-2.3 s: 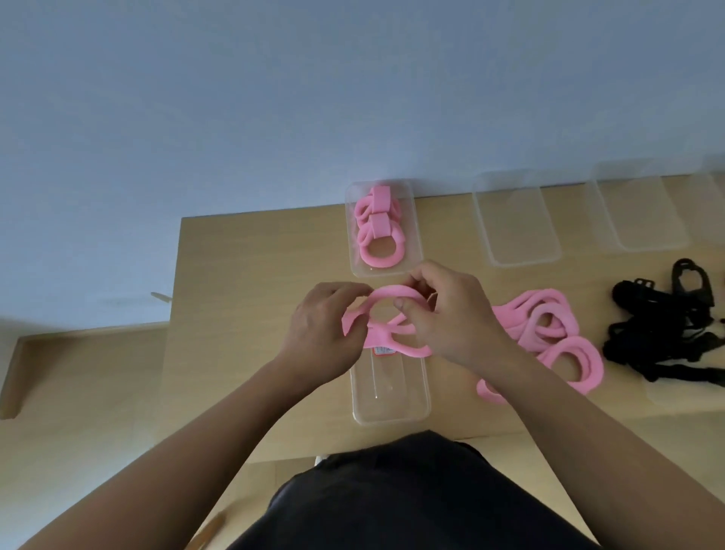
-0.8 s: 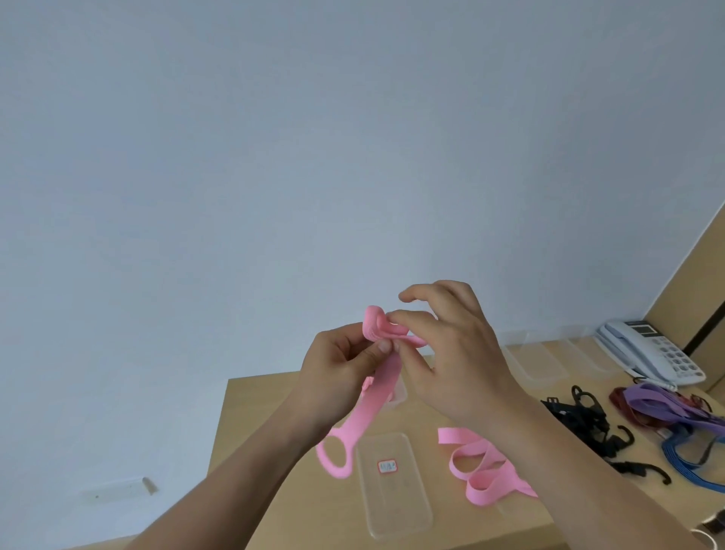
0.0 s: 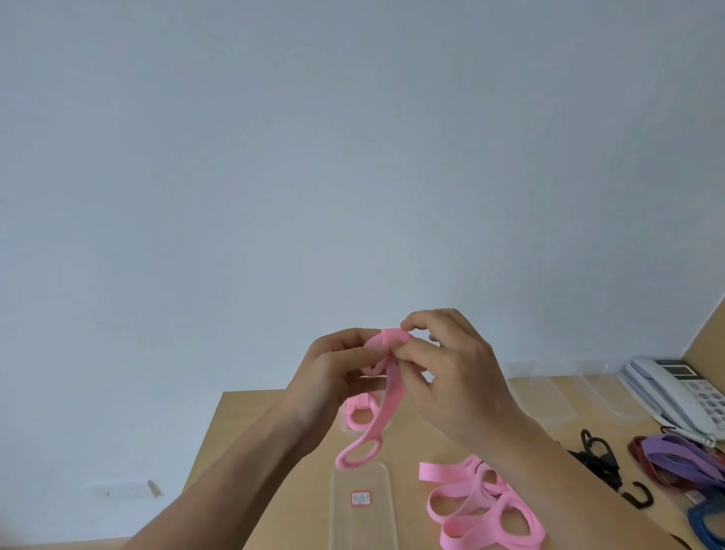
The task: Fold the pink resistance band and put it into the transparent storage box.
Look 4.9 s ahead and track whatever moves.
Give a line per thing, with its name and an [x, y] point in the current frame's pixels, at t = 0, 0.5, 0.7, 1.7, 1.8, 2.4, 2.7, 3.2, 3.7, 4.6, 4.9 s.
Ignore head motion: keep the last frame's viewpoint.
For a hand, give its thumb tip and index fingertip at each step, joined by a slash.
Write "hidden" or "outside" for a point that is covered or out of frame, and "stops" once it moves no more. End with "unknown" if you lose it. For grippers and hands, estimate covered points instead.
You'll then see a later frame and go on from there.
pink resistance band: [392, 380] [413, 387] [415, 387] [406, 402] [404, 399] [402, 407] [409, 406] [401, 418] [403, 414] [412, 404] [415, 411]
left hand: [383, 353]/[400, 349] [407, 343]/[416, 345] [415, 351]/[414, 348] [416, 349]/[427, 369] [405, 352]/[423, 368] [406, 374]/[418, 390] [402, 348]/[422, 373] [402, 387]/[412, 397] [405, 388]/[419, 389] [413, 377]/[425, 392] [418, 393]/[426, 400]
right hand: [406, 347]/[397, 351] [419, 347]/[412, 327] [429, 343]/[421, 337] [431, 355]/[420, 346] [431, 354]/[418, 352] [425, 363]/[421, 362] [428, 375]/[422, 365] [417, 380]/[405, 381] [421, 380]/[415, 373] [429, 385]/[426, 373] [436, 389]/[432, 378]

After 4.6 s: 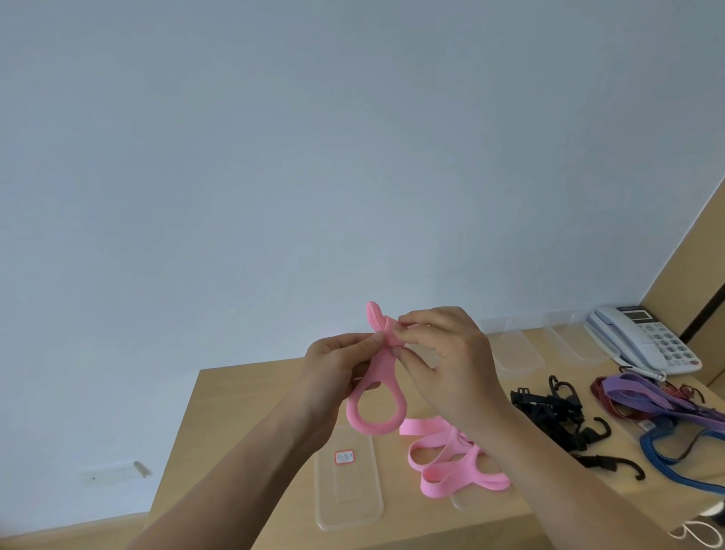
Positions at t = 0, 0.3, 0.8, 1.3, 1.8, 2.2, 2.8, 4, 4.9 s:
pink resistance band: [383, 363] [386, 369] [394, 369] [381, 357] [386, 362] [369, 375] [323, 401] [336, 380] [337, 383]
left hand: [383, 336]/[396, 350] [388, 352]/[397, 358] [391, 365]/[403, 375] [370, 330]/[402, 349] [381, 372]/[408, 346] [374, 386]/[387, 366] [321, 410]/[333, 388] [320, 379]/[318, 377] [315, 375]/[313, 367]
right hand: [400, 343]/[395, 331] [406, 346]/[401, 336] [403, 353]/[396, 341] [399, 350]/[391, 333] [398, 353]/[383, 330] [373, 381]/[360, 356] [317, 431]/[317, 389] [340, 380]/[338, 366] [348, 373]/[339, 368]

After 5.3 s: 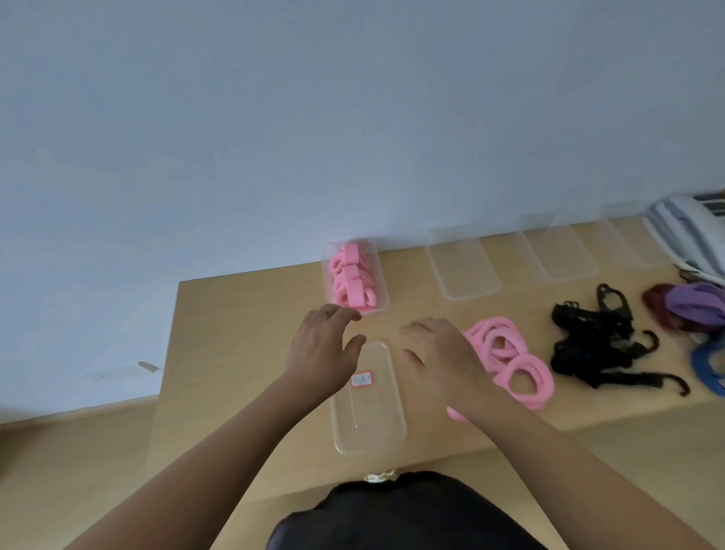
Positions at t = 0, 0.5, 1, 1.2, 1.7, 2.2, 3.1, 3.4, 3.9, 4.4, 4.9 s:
pink resistance band: [507, 383] [498, 387] [525, 389] [537, 355] [595, 305] [647, 273] [563, 308] [572, 318] [575, 325] [554, 325] [548, 317]
left hand: [358, 334]/[357, 314] [457, 424]/[457, 395] [511, 389]/[488, 355] [531, 370]/[511, 344] [616, 280]/[620, 282] [722, 204]/[712, 221] [594, 250]/[625, 227] [656, 264]/[638, 249] [641, 288]/[629, 253] [606, 287]/[587, 246] [586, 277]/[601, 280]
right hand: [410, 350]/[403, 332] [543, 394]/[551, 386] [561, 360]/[550, 349] [588, 329]/[579, 326] [703, 200]/[719, 192] outside [660, 233]/[655, 221] [642, 252]/[664, 256] [643, 271]/[628, 275] [635, 266]/[611, 256] [652, 234]/[644, 241]

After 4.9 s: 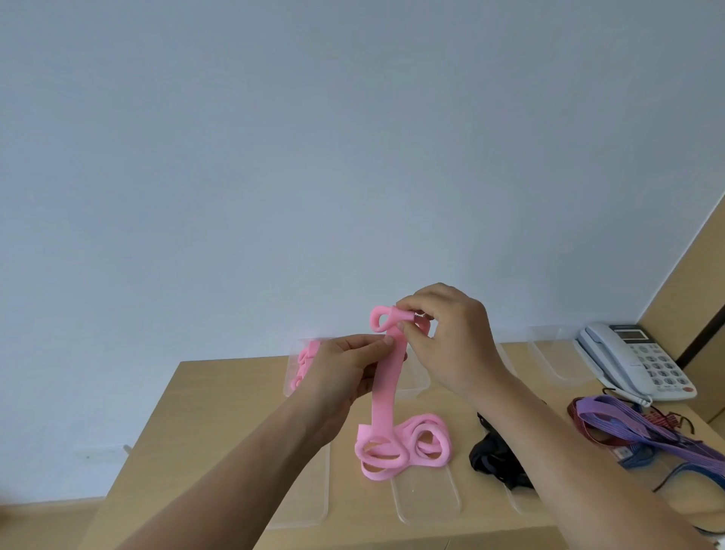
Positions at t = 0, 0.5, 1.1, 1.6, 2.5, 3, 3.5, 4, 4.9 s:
pink resistance band: [386, 374] [383, 366] [376, 363] [376, 363] [384, 374] [381, 370] [384, 361] [387, 361] [382, 374]
left hand: [389, 342]/[402, 346] [387, 328]/[399, 332] [383, 332]/[393, 344] [374, 325]/[393, 327] [384, 352]/[399, 355] [387, 333]/[399, 352] [385, 347]/[398, 340] [382, 318]/[402, 346] [381, 366]/[389, 357]
right hand: [411, 316]/[398, 318] [401, 330]/[392, 328] [393, 323]/[393, 324] [388, 338]/[382, 332] [402, 334]/[396, 322] [398, 339]/[392, 334] [396, 346]/[390, 335] [397, 343]/[394, 329] [386, 353]/[379, 348]

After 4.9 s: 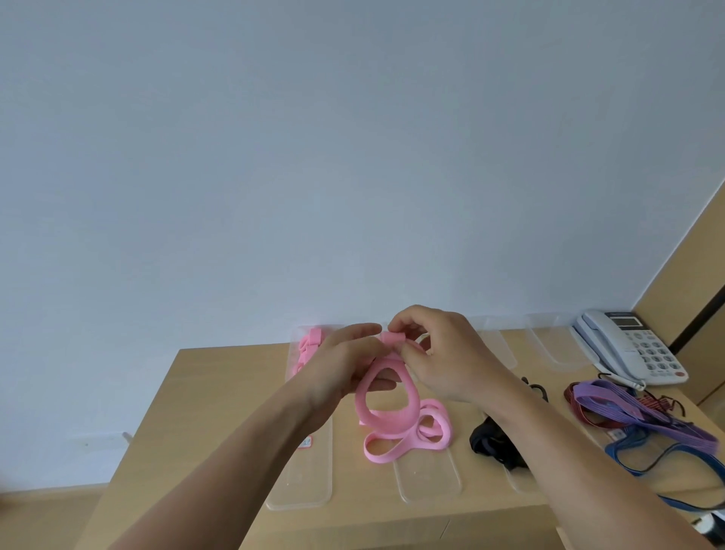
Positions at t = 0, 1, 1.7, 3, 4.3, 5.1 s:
pink resistance band: [390, 358] [355, 364] [338, 375] [389, 340] [398, 340] [398, 340]
pink resistance band: [410, 440] [410, 440] [410, 440] [410, 440] [407, 421] [387, 412]
left hand: [390, 350]/[396, 342] [360, 369]/[371, 346] [345, 378]/[353, 364] [377, 361]/[380, 359] [398, 424]/[395, 400] [418, 350]/[418, 363]
right hand: [394, 337]/[387, 333] [368, 361]/[363, 355] [355, 380]/[344, 373] [399, 344]/[395, 338] [430, 409]/[430, 400] [444, 341]/[435, 319]

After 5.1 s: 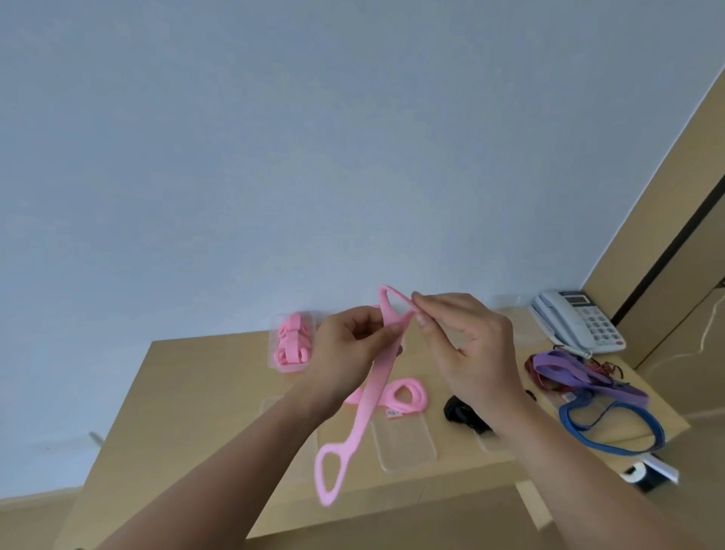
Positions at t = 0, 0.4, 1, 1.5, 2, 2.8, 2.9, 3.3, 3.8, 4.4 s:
pink resistance band: [376, 380] [425, 368] [456, 396] [463, 382] [456, 405] [455, 406] [452, 395] [439, 398] [444, 386] [446, 379]
left hand: [404, 322]/[403, 334] [431, 318]/[441, 324] [475, 338]/[484, 344] [485, 345]/[488, 355] [467, 357]/[481, 355] [486, 355]/[492, 369] [483, 353]/[487, 370] [455, 357]/[470, 364] [460, 338]/[468, 357] [468, 360]/[472, 347]
right hand: [426, 313]/[418, 293] [447, 319]/[439, 315] [483, 341]/[475, 334] [485, 355]/[499, 359] [476, 354]/[471, 340] [485, 353]/[485, 351] [482, 357]/[483, 357] [471, 354]/[470, 343] [469, 358]/[465, 350] [467, 350]/[461, 334]

